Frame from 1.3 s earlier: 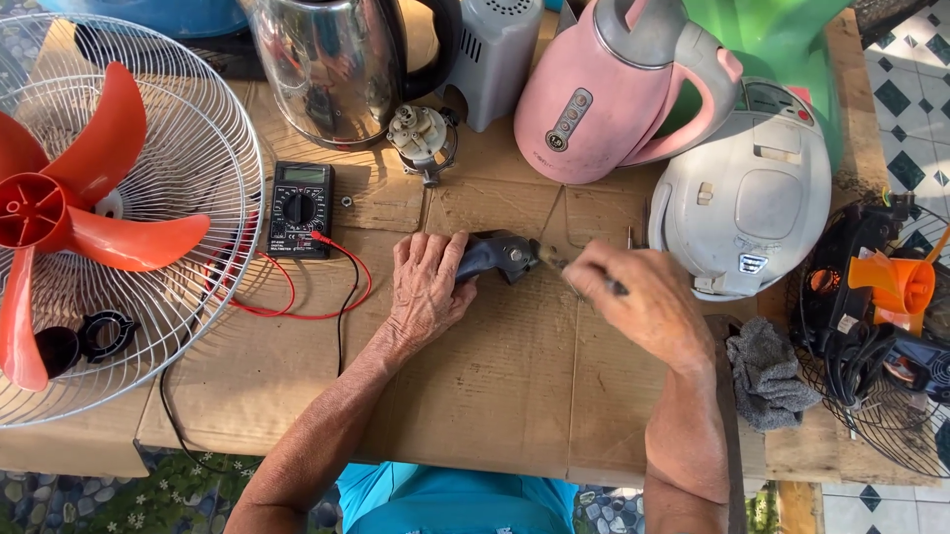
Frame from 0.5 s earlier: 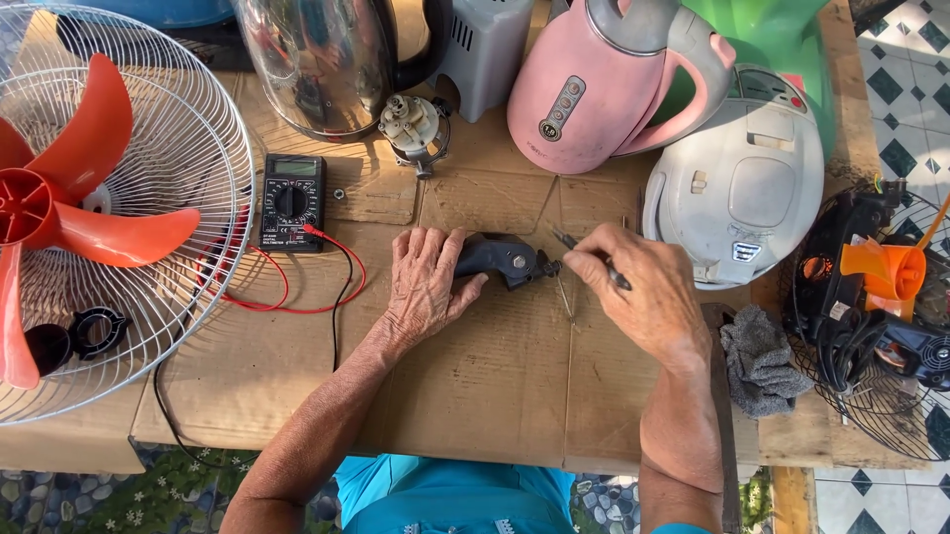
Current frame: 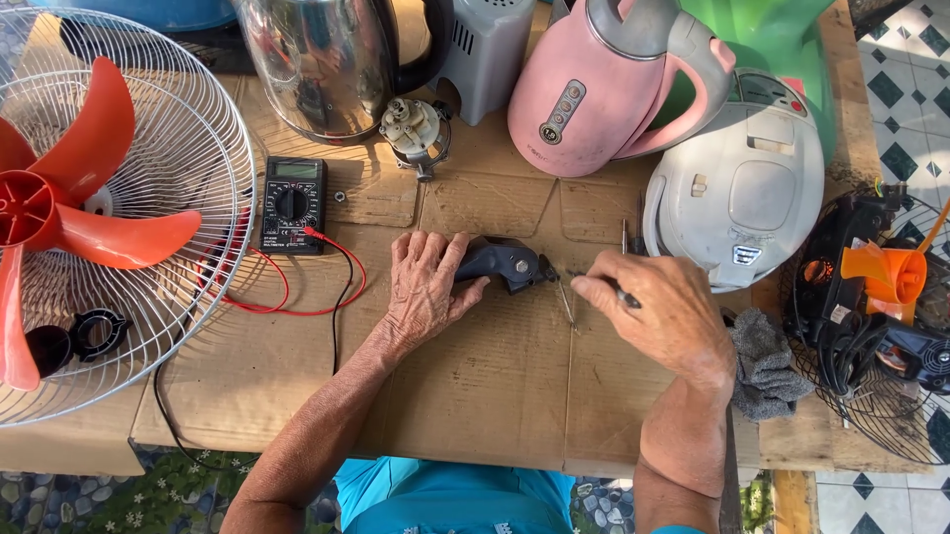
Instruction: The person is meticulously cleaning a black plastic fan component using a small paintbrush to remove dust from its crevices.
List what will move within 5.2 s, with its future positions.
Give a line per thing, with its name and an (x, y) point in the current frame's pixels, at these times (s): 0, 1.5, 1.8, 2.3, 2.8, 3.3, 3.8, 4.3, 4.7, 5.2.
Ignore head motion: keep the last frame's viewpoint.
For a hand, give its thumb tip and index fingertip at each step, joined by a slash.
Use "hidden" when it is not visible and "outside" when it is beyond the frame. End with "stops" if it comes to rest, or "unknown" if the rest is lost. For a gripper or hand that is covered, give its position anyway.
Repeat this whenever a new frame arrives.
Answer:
small paintbrush with a dark handle: (594, 283) (581, 306) (586, 286) (607, 280) (607, 277) (585, 284) (586, 294) (598, 294) (585, 284) (586, 308)
right hand: (578, 272)/(595, 292) (558, 305)/(571, 313) (572, 283)/(576, 289) (587, 273)/(589, 278) (596, 280)/(592, 258) (574, 289)/(577, 286) (568, 294)/(572, 297) (586, 297)/(587, 299) (570, 282)/(573, 281) (572, 308)/(585, 312)

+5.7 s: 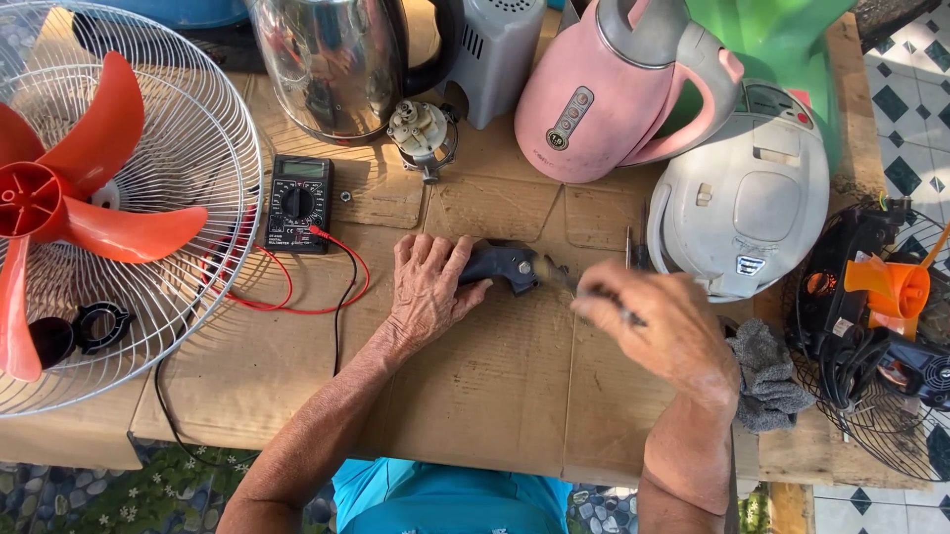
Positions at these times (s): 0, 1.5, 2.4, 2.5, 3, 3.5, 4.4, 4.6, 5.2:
small paintbrush with a dark handle: (591, 292) (608, 264) (586, 301) (591, 289) (595, 296) (587, 297) (588, 302) (591, 287) (598, 290)
right hand: (587, 306)/(584, 296) (604, 275)/(601, 250) (569, 304)/(579, 304) (583, 301)/(584, 279) (578, 307)/(589, 302) (569, 312)/(582, 291) (578, 312)/(580, 305) (581, 291)/(585, 278) (581, 291)/(597, 294)

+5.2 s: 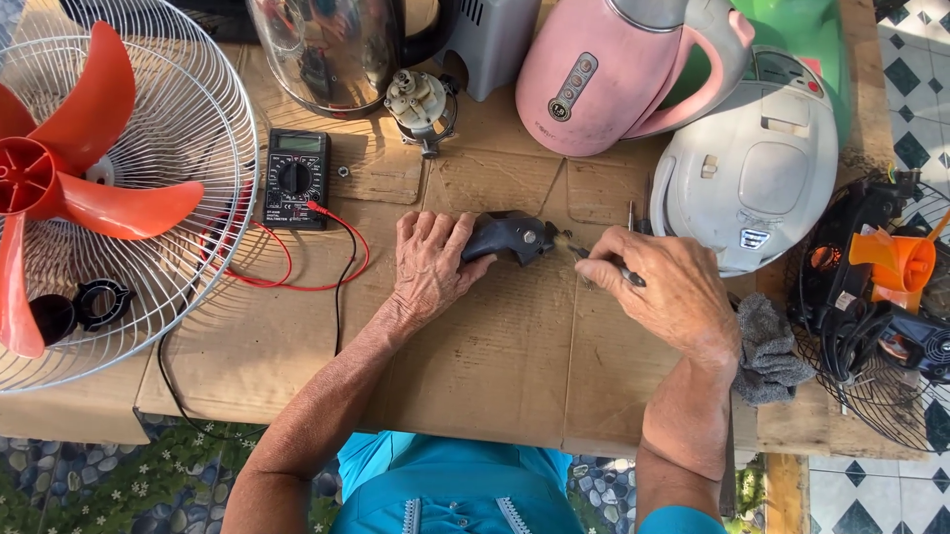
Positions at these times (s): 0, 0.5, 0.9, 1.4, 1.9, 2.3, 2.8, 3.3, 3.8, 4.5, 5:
small paintbrush with a dark handle: (600, 261) (603, 262) (602, 267) (615, 245) (595, 268) (581, 269) (590, 264) (586, 257) (590, 256) stops
right hand: (582, 262)/(599, 265) (586, 255)/(603, 264) (583, 262)/(603, 278) (601, 248)/(608, 248) (580, 271)/(587, 270) (562, 263)/(571, 266) (585, 267)/(583, 266) (575, 265)/(577, 252) (577, 262)/(580, 248) stops

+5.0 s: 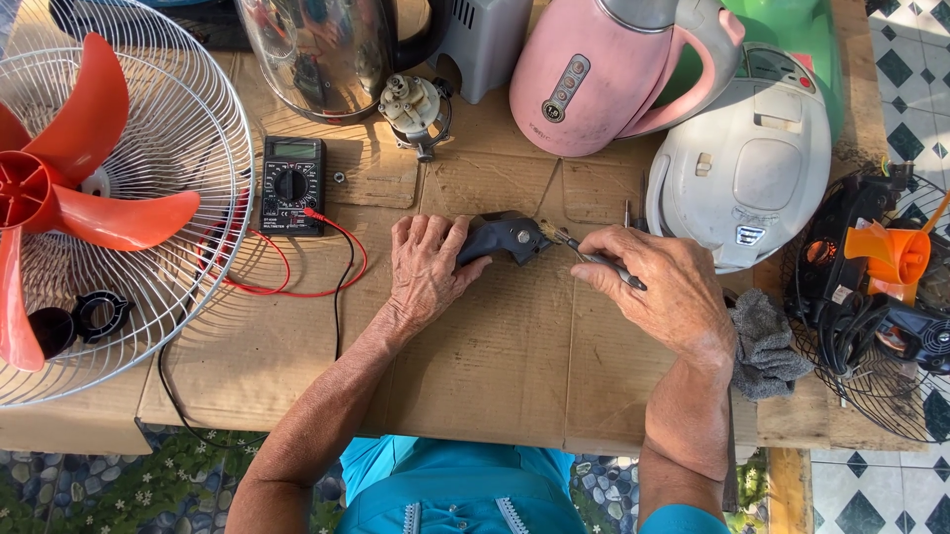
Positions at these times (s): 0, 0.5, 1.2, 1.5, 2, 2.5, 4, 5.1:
small paintbrush with a dark handle: (592, 257) (585, 262) (588, 257) (594, 256) (617, 238) (631, 221) (587, 237) (591, 243)
right hand: (576, 265)/(583, 249) (571, 280)/(568, 256) (564, 274)/(572, 251) (614, 240)/(591, 261) (597, 258)/(605, 238) (623, 230)/(620, 214) (585, 231)/(577, 234) (578, 232)/(581, 237)

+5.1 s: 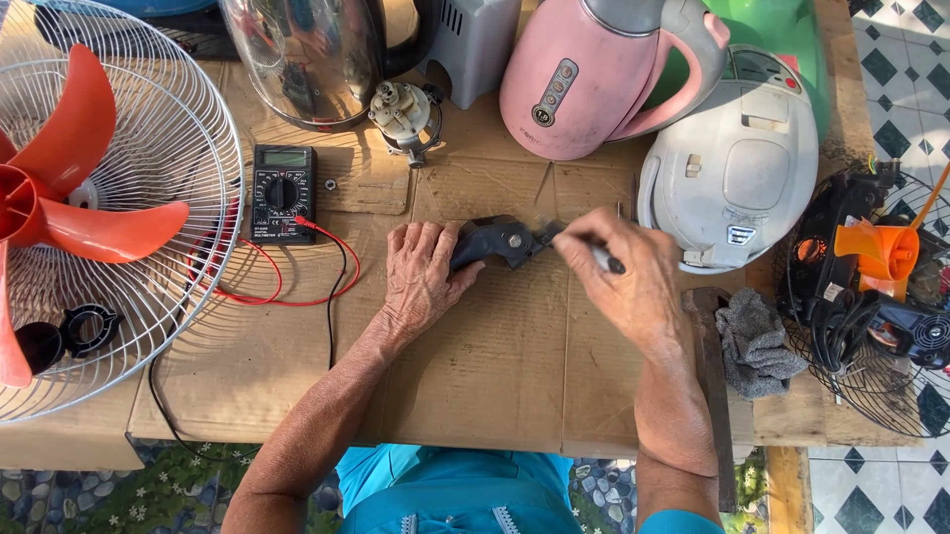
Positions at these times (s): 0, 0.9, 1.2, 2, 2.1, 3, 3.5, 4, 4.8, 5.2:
small paintbrush with a dark handle: (582, 248) (554, 260) (549, 268) (576, 260) (574, 247) (593, 252) (589, 250) (601, 247) (591, 229) (588, 226)
right hand: (569, 237)/(572, 241) (538, 263)/(543, 260) (526, 271)/(531, 271) (550, 257)/(564, 269) (555, 240)/(567, 245) (578, 240)/(593, 252) (578, 243)/(588, 260) (583, 238)/(590, 246) (572, 228)/(580, 227) (567, 226)/(574, 226)

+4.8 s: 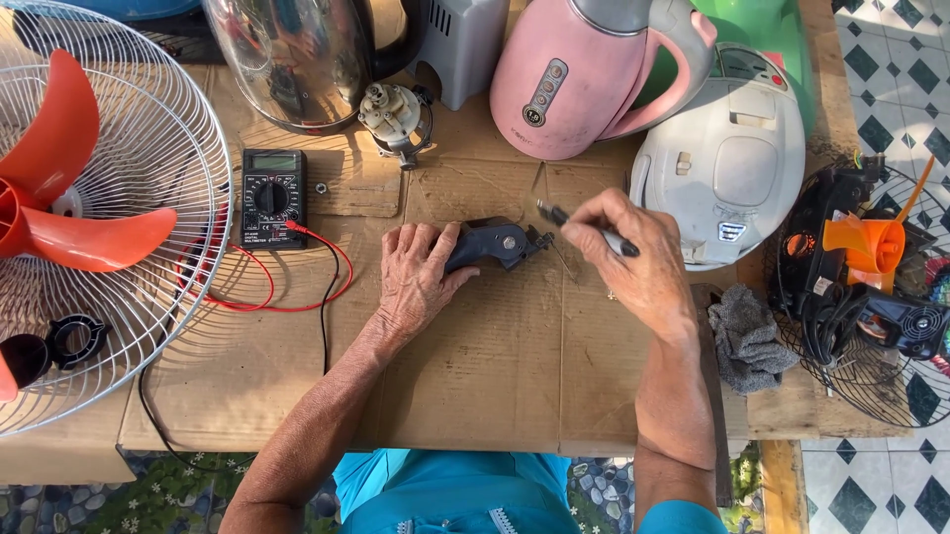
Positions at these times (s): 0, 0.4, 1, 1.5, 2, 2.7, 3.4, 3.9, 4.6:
small paintbrush with a dark handle: (585, 228) (581, 225) (592, 254) (617, 291) (607, 294) (604, 284) (616, 312) (589, 267) (600, 230)
right hand: (565, 228)/(573, 227) (560, 226)/(568, 226) (574, 255)/(580, 252) (599, 286)/(605, 283) (597, 301)/(601, 297) (596, 284)/(599, 283) (604, 308)/(610, 313) (579, 264)/(580, 266) (594, 224)/(594, 232)

